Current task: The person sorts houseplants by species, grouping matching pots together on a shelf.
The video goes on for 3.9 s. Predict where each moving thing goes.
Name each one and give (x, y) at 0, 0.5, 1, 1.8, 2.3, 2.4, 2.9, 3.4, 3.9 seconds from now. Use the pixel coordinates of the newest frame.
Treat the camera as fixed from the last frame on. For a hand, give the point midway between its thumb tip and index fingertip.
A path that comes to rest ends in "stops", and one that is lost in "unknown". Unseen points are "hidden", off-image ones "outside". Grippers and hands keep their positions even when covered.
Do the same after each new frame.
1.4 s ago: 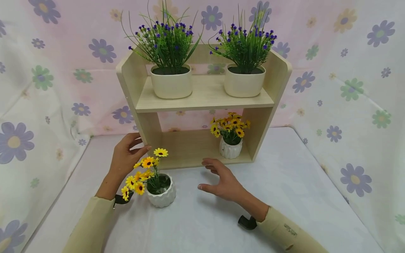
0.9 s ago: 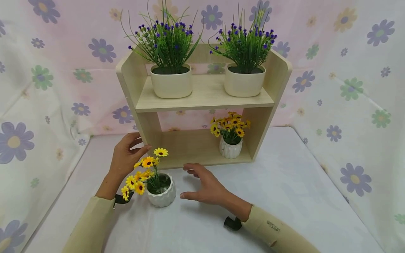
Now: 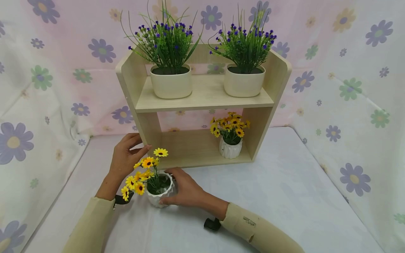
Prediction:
small white pot with yellow daisies: (161, 189) (161, 189) (162, 187) (171, 169) (177, 157) (178, 156) (185, 151) stops
right hand: (157, 185) (157, 185) (157, 184) (169, 165) (174, 153) (175, 152) (182, 146) (184, 144) (184, 144)

